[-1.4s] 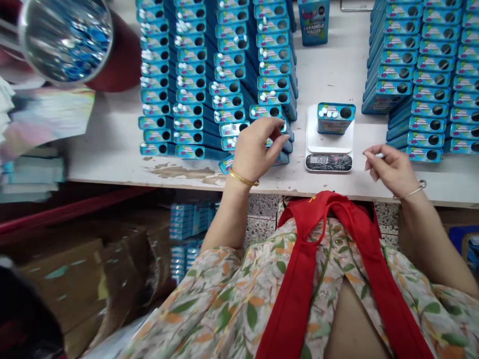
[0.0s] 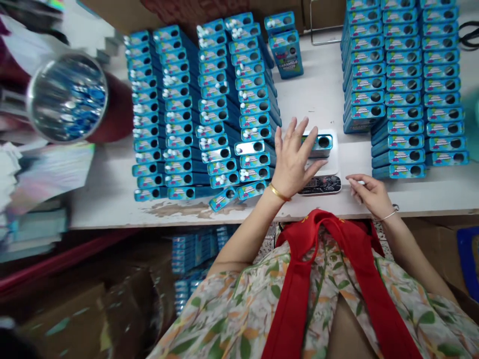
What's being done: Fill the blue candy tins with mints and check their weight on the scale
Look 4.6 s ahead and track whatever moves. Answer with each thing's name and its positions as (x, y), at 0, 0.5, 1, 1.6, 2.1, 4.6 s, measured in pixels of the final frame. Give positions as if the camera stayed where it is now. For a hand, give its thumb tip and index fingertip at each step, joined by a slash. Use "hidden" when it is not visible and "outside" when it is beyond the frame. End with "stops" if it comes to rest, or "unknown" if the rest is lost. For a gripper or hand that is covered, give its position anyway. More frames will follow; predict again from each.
blue candy tin: (317, 145) (368, 136) (363, 131) stops
blue candy tin: (286, 54) (286, 54) (292, 59) (316, 114) (317, 152) (314, 145)
left hand: (323, 159)/(321, 131) (365, 144)/(368, 128) (300, 51)/(293, 40) (317, 111)/(318, 103) (314, 168)/(308, 158) (295, 200)/(295, 201)
right hand: (348, 180)/(344, 179) (353, 188)/(345, 192) (350, 186)/(343, 192) (350, 188)/(347, 192) (349, 190)/(348, 191) (398, 102)/(401, 97)

